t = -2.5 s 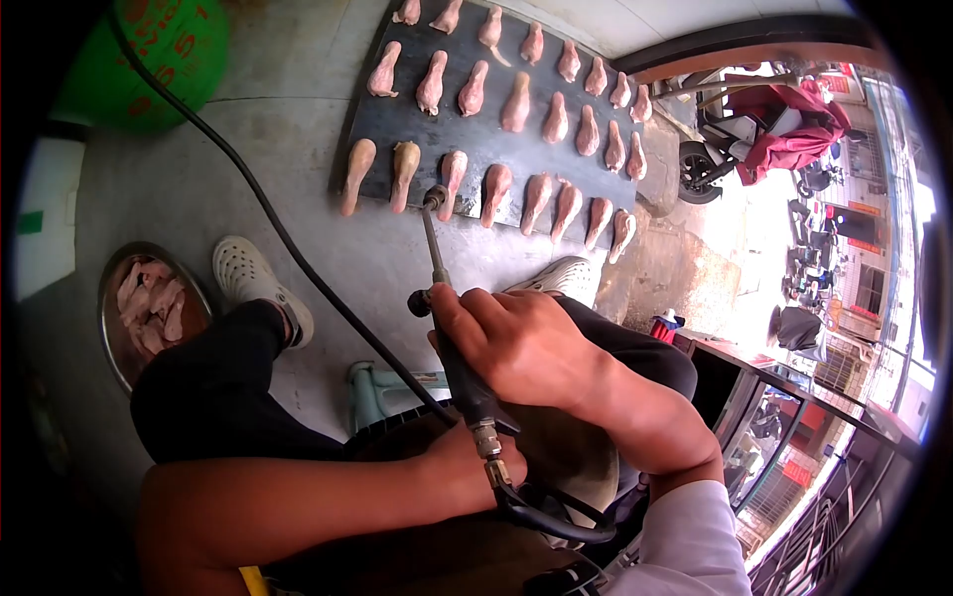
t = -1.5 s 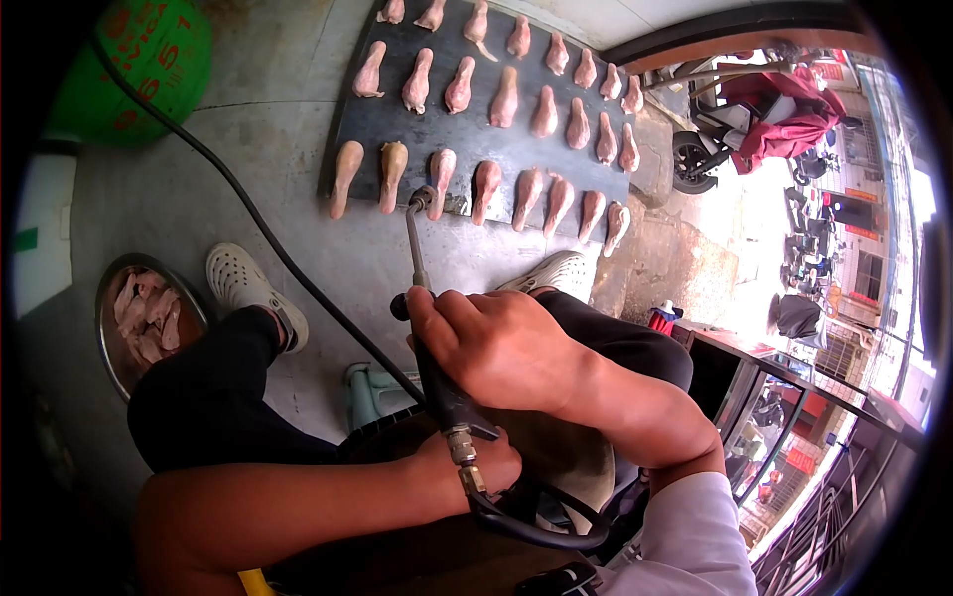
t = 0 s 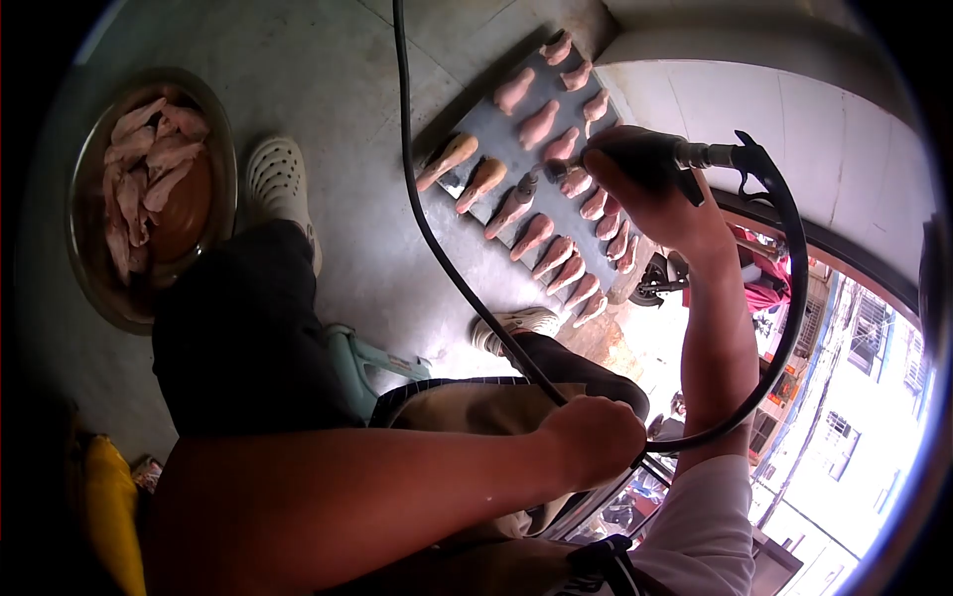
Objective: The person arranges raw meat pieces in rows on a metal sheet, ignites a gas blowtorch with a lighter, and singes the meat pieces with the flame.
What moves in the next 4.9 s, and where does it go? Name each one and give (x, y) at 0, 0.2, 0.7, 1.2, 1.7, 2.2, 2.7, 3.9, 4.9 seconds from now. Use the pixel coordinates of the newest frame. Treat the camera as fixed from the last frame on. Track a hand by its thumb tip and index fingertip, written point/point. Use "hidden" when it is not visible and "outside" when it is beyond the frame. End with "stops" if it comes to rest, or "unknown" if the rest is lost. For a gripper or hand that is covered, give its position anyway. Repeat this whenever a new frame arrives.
gas blowtorch with black handle: (618, 153) (628, 143) (646, 122) (647, 122) (657, 134) (682, 170) (686, 188) (668, 291) (609, 352)
black rubber gas hose: (451, 271) (454, 268) (460, 252) (461, 241) (464, 238) (465, 240) (460, 243) (455, 300) (431, 274)
left hand: (617, 445)/(607, 448) (616, 451)/(612, 441) (632, 438)/(625, 417) (639, 424)/(628, 404) (640, 420)/(631, 399) (631, 437)/(625, 410) (611, 450)/(610, 434) (564, 503)/(558, 503) (530, 509)/(523, 507)
right hand: (594, 159)/(600, 175) (609, 143)/(608, 149) (629, 120)/(624, 139) (633, 114)/(626, 128) (654, 127)/(645, 142) (686, 160)/(672, 170) (687, 182)/(673, 190) (668, 293)/(665, 270) (603, 358)/(618, 334)

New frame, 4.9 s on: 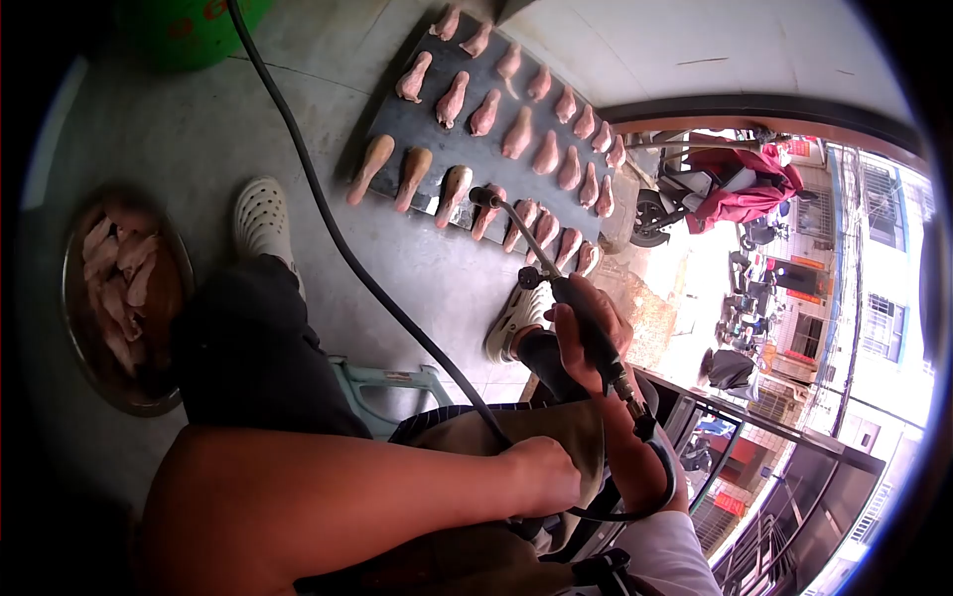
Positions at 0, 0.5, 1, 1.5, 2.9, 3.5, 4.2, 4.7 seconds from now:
gas blowtorch with black handle: (570, 298) (569, 306) (566, 311) (599, 307) (525, 296) (526, 294) (532, 297) (539, 283)
black rubber gas hose: (366, 279) (380, 288) (376, 275) (369, 260) (360, 194) (374, 184) (383, 183) (366, 182)
left hand: (541, 497)/(535, 495) (541, 476)/(534, 476) (549, 467)/(540, 467) (541, 450)/(539, 446) (516, 421)/(513, 422) (524, 405)/(520, 403) (529, 381)/(528, 370) (523, 411)/(519, 413)
right hand: (565, 308)/(574, 275) (566, 315)/(575, 286) (563, 323)/(574, 289) (587, 320)/(610, 279) (535, 310)/(533, 270) (538, 308)/(535, 267) (542, 310)/(541, 269) (548, 296)/(548, 257)

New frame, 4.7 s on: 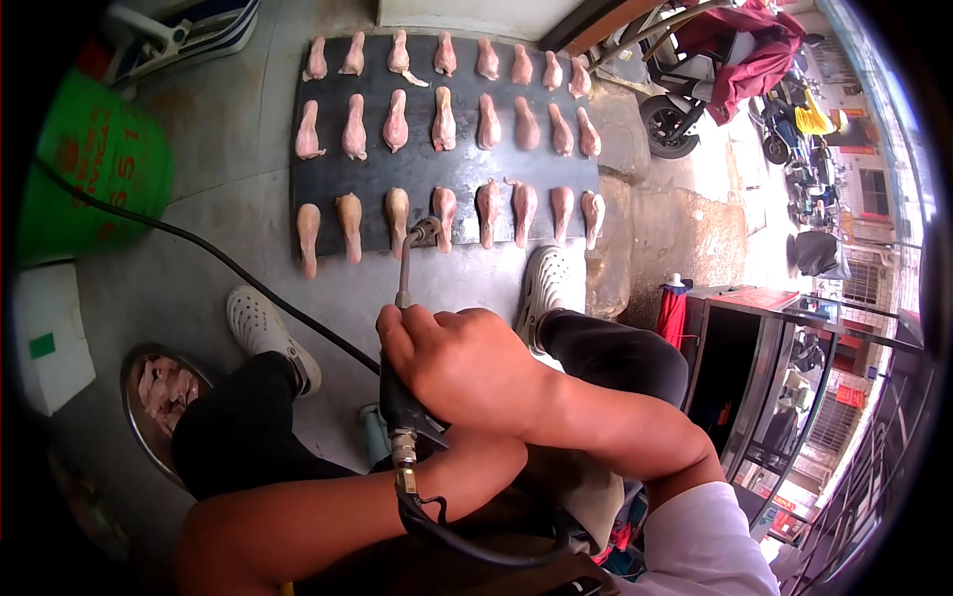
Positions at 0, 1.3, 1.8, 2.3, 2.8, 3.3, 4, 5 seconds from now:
gas blowtorch with black handle: (399, 349) (481, 91) (489, 92) (504, 95) (498, 92) (520, 98) (600, 208) (584, 271)
black rubber gas hose: (264, 289) (297, 305) (297, 304) (299, 306) (302, 312) (301, 310) (326, 358) (317, 349)
left hand: (504, 444)/(504, 445) (560, 424)/(544, 402) (561, 421)/(545, 398) (559, 421)/(545, 403) (557, 420)/(544, 402) (555, 421)/(542, 404) (541, 474)/(539, 467) (528, 470)/(525, 463)
right hand: (420, 356)/(400, 314) (458, 94)/(471, 115) (457, 93)/(472, 106) (481, 91)/(489, 106) (477, 87)/(491, 107) (501, 91)/(512, 115) (595, 207)/(587, 180) (570, 279)/(574, 235)

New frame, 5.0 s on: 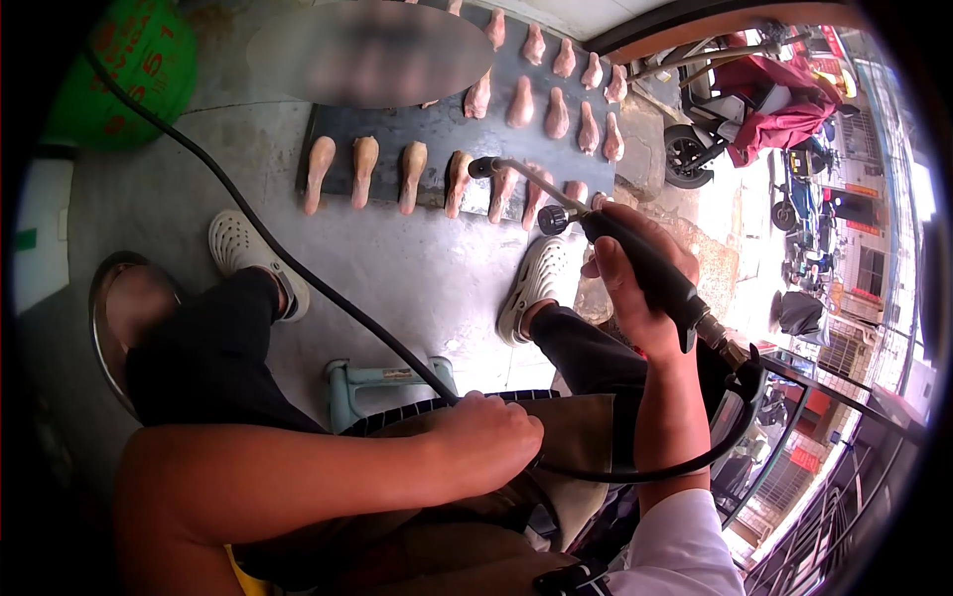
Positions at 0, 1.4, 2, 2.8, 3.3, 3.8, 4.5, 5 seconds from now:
gas blowtorch with black handle: (614, 241) (525, 340) (519, 318) (516, 312) (514, 294) (514, 279) (578, 82) (587, 77)
black rubber gas hose: (308, 276) (291, 262) (316, 253) (315, 254) (318, 251) (315, 256) (332, 262) (341, 248)
left hand: (507, 448)/(504, 440) (513, 441)/(511, 437) (515, 440)/(508, 437) (510, 442)/(509, 433) (514, 436)/(506, 428) (524, 435)/(516, 427) (596, 382)/(574, 373) (606, 369)/(580, 364)
right hand: (600, 245)/(608, 206) (531, 348)/(522, 299) (535, 334)/(525, 279) (532, 319)/(519, 274) (527, 300)/(516, 259) (528, 286)/(516, 242) (560, 79)/(563, 93) (570, 68)/(570, 90)

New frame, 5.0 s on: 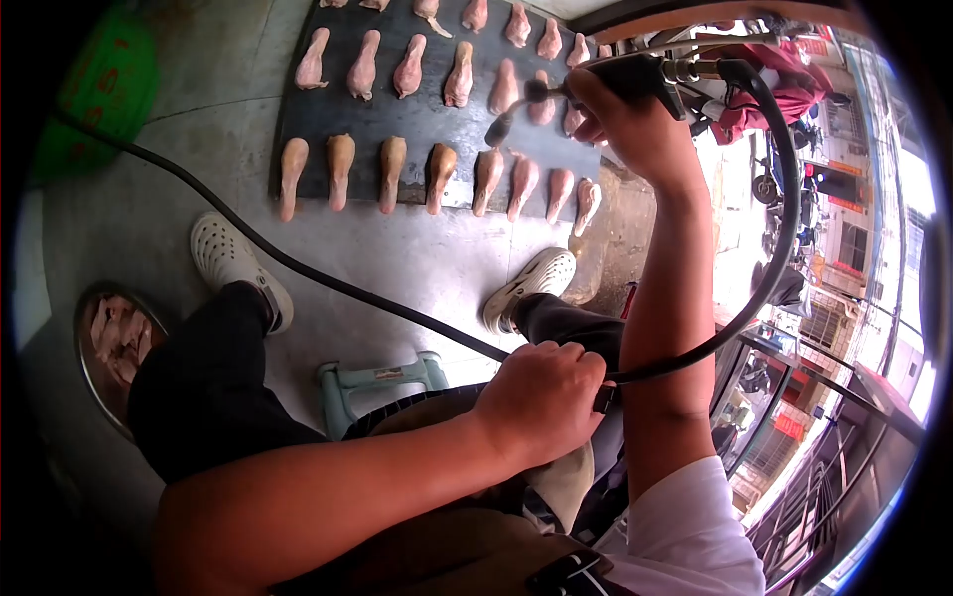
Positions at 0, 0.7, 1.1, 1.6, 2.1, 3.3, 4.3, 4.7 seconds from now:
gas blowtorch with black handle: (593, 83) outside outside (576, 6) (581, 30) (645, 154) (638, 270) (638, 271)
black rubber gas hose: (328, 280) (318, 261) (306, 270) (305, 270) (296, 269) (317, 285) (318, 325) (314, 323)
left hand: (605, 391)/(580, 388) (636, 377)/(612, 345) (636, 350)/(609, 357) (635, 361)/(602, 362) (634, 363)/(594, 378) (544, 456)/(536, 438) (492, 479)/(483, 468) (490, 476)/(482, 466)
right hand: (576, 74)/(572, 96) outside/(540, 6) outside/(555, 16) (558, 0)/(563, 24) (574, 13)/(583, 39) (643, 147)/(633, 133) (628, 267)/(637, 242) (630, 269)/(638, 241)

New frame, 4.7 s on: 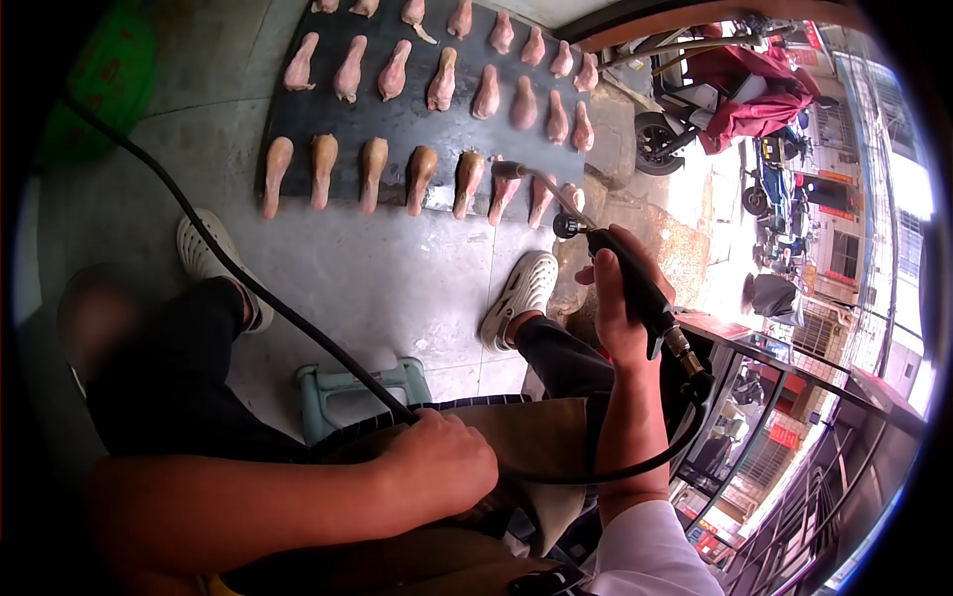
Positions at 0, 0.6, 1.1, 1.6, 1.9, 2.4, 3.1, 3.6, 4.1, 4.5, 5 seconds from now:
gas blowtorch with black handle: (614, 256) (602, 287) (592, 311) (548, 326) (496, 338) (496, 321) (527, 306) (524, 305) (526, 304) (618, 224) (619, 150)
black rubber gas hose: (283, 308) (283, 317) (285, 318) (280, 311) (280, 312) (276, 302) (286, 286) (290, 283) (289, 285) (302, 294) (319, 269)
left hand: (460, 476)/(452, 465) (455, 484)/(448, 478) (450, 485)/(445, 478) (452, 487)/(448, 483) (452, 479)/(445, 476) (457, 468)/(450, 464) (465, 460)/(459, 458) (470, 457)/(464, 456) (470, 457)/(462, 454) (500, 443)/(495, 439) (533, 411)/(527, 407)
right hand: (604, 253)/(614, 227) (591, 288)/(604, 259) (580, 315)/(595, 281) (536, 332)/(552, 290) (493, 341)/(497, 297) (489, 325)/(496, 279) (521, 315)/(533, 272) (528, 319)/(531, 270) (531, 317)/(533, 270) (598, 218)/(608, 193) (602, 139)/(599, 133)

